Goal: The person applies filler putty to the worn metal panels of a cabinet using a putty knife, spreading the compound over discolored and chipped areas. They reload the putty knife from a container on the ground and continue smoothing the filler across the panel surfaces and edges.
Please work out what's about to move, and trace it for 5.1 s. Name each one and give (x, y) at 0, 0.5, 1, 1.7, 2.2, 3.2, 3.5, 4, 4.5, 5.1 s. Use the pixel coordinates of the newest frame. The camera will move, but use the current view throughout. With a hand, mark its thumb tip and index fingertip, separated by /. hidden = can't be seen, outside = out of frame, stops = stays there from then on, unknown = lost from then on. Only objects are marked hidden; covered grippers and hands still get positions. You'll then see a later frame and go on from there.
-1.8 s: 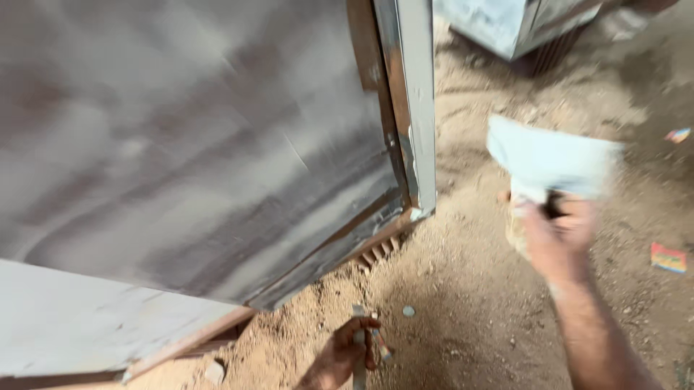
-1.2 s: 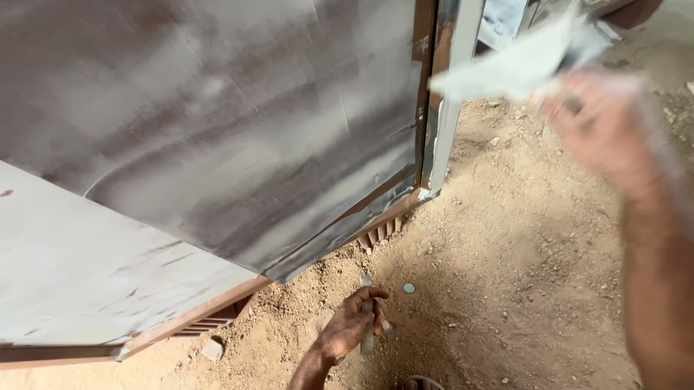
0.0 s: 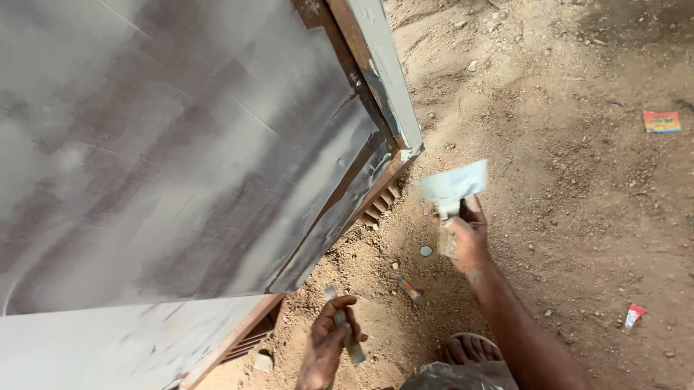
wide putty knife: (452, 195) (459, 198) (411, 190) (409, 195) (406, 199) (398, 186) (392, 217) (382, 228) (373, 219) (380, 220)
narrow metal scraper: (344, 323) (360, 319) (358, 314) (358, 321) (361, 318) (353, 332) (354, 334) (282, 331) (282, 325) (287, 326)
left hand: (351, 327)/(357, 303) (368, 319)/(375, 298) (361, 322)/(369, 294) (363, 325)/(369, 300) (367, 323)/(374, 297) (357, 340)/(363, 311) (358, 339)/(363, 311) (292, 320)/(243, 296) (290, 326)/(242, 293) (295, 330)/(247, 293)
right hand: (445, 219)/(452, 187) (455, 197)/(456, 178) (414, 175)/(410, 177) (416, 179)/(409, 180) (414, 184)/(406, 183) (405, 177)/(399, 173) (397, 202)/(390, 197) (390, 210)/(375, 205) (375, 194)/(373, 202) (391, 202)/(385, 209)

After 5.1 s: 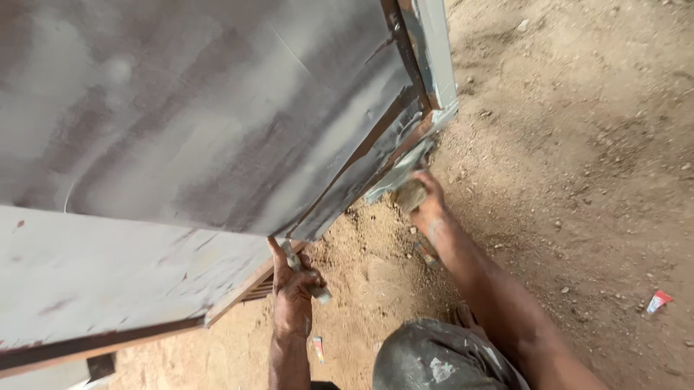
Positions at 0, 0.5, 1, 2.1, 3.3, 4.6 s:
wide putty knife: (404, 182) (495, 32) (477, 82) (485, 141) (506, 67) (675, 246)
narrow metal scraper: (305, 272) (351, 272) (346, 280) (355, 267) (379, 248) (286, 249)
gray-brown metal cabinet door: (211, 114) (211, 114) (211, 114) (211, 114) (211, 114) (222, 104)
left hand: (311, 276)/(269, 238) (366, 277)/(348, 230) (362, 288)/(344, 239) (369, 280)/(366, 236) (399, 271)/(401, 229) (307, 252)/(264, 226)
right hand: (418, 164)/(411, 171) (479, 78)/(461, 62) (460, 111)/(444, 104) (483, 125)/(469, 121) (531, 61)/(545, 63) outside

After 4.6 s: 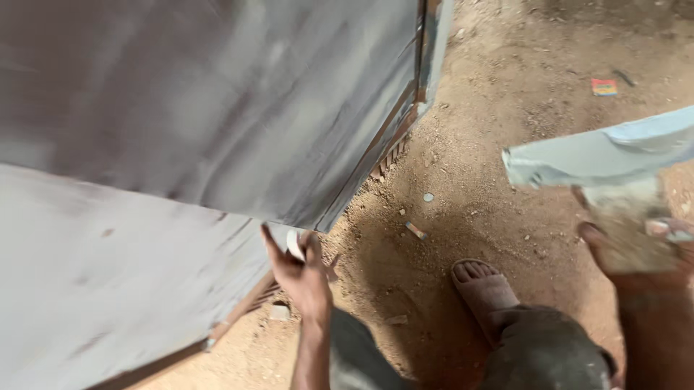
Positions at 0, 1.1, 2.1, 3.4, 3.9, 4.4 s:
wide putty knife: (618, 179) (412, 290) hidden (405, 195) hidden hidden
narrow metal scraper: (296, 246) (515, 121) (552, 81) (519, 94) (524, 94) (482, 145)
gray-brown metal cabinet door: (239, 103) (539, 109) (592, 55) (568, 44) (562, 54) (539, 76)
left hand: (318, 245)/(268, 227) (468, 131)/(546, 68) (512, 97)/(596, 10) (471, 88)/(570, 7) (509, 95)/(582, 4) (456, 144)/(506, 88)
right hand: (657, 222)/(633, 168) (427, 305)/(423, 264) (378, 140)/(368, 142) (408, 152)/(386, 149) (395, 162)/(388, 164) (373, 212)/(371, 201)

